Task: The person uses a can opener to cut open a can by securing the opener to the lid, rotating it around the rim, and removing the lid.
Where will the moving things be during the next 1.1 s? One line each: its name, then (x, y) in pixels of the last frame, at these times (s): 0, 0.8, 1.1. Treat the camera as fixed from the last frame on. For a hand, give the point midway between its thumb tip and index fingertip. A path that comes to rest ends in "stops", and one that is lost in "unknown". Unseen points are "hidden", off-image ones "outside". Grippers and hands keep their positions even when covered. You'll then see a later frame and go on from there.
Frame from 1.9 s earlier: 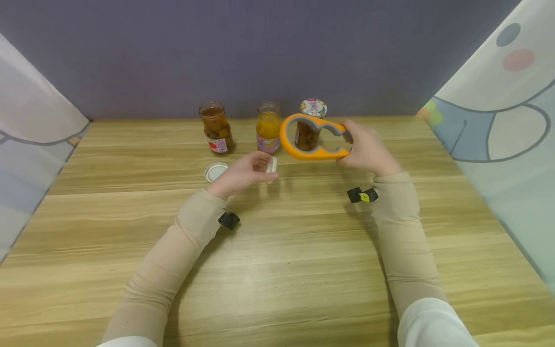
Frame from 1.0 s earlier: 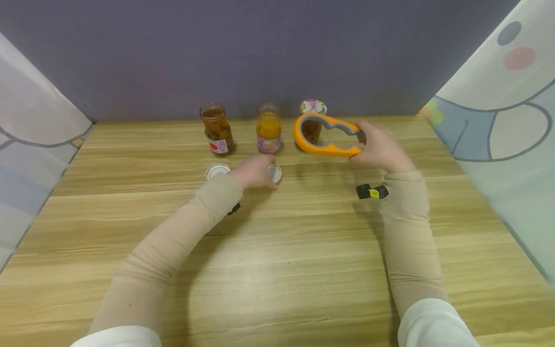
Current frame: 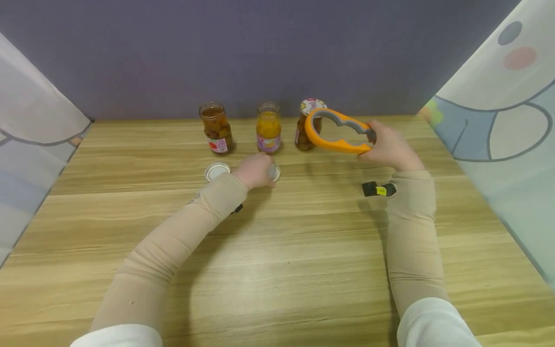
orange and gray jar opener: (340, 132) (346, 129) (353, 125)
left hand: (273, 176) (289, 154) (300, 139)

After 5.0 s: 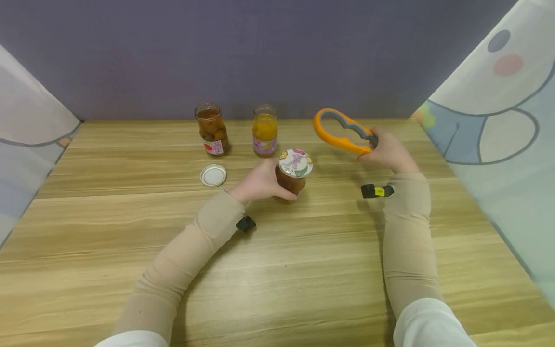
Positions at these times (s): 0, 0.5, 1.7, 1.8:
orange and gray jar opener: (345, 132) (344, 133) (321, 138) (320, 137)
right hand: (367, 151) (367, 152) (341, 152) (339, 151)

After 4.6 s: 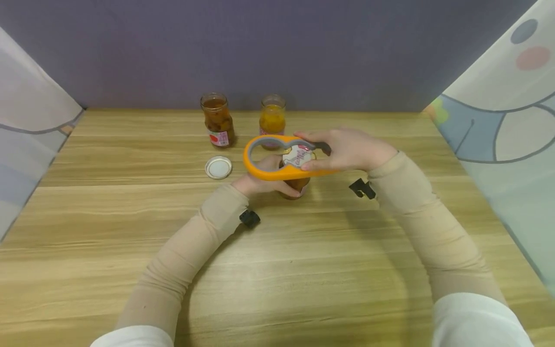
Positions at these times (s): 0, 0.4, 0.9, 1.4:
right hand: (297, 149) (304, 151) (314, 160) (295, 148)

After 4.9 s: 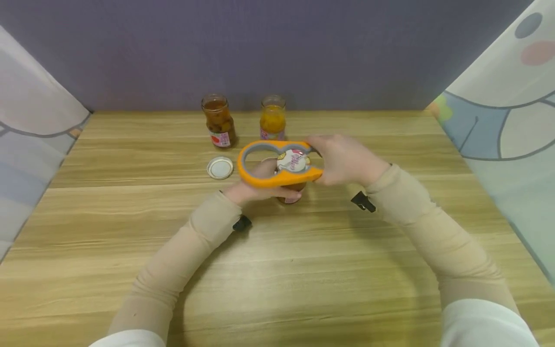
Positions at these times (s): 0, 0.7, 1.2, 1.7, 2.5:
orange and gray jar opener: (281, 164) (278, 162) (280, 165) (284, 167) (313, 138)
colorful patterned jar lid: (293, 162) (291, 161) (292, 163) (295, 166) (323, 143)
right hand: (307, 164) (308, 163) (308, 164) (303, 166) (334, 152)

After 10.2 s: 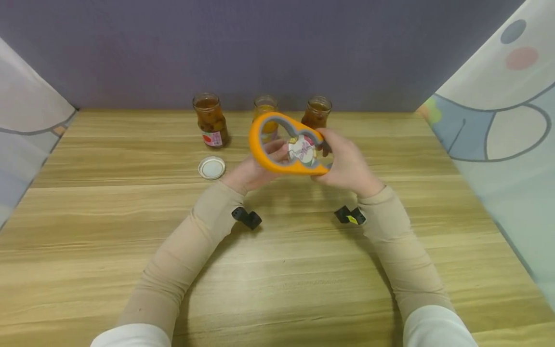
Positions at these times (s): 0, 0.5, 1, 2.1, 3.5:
orange and gray jar opener: (290, 146) (290, 151) (294, 155) (335, 125) (359, 126)
colorful patterned jar lid: (302, 150) (301, 155) (304, 157) (302, 167) (325, 173)
left hand: (294, 146) (292, 151) (302, 150) (302, 176) (327, 176)
right hand: (313, 153) (308, 156) (306, 156) (355, 136) (377, 145)

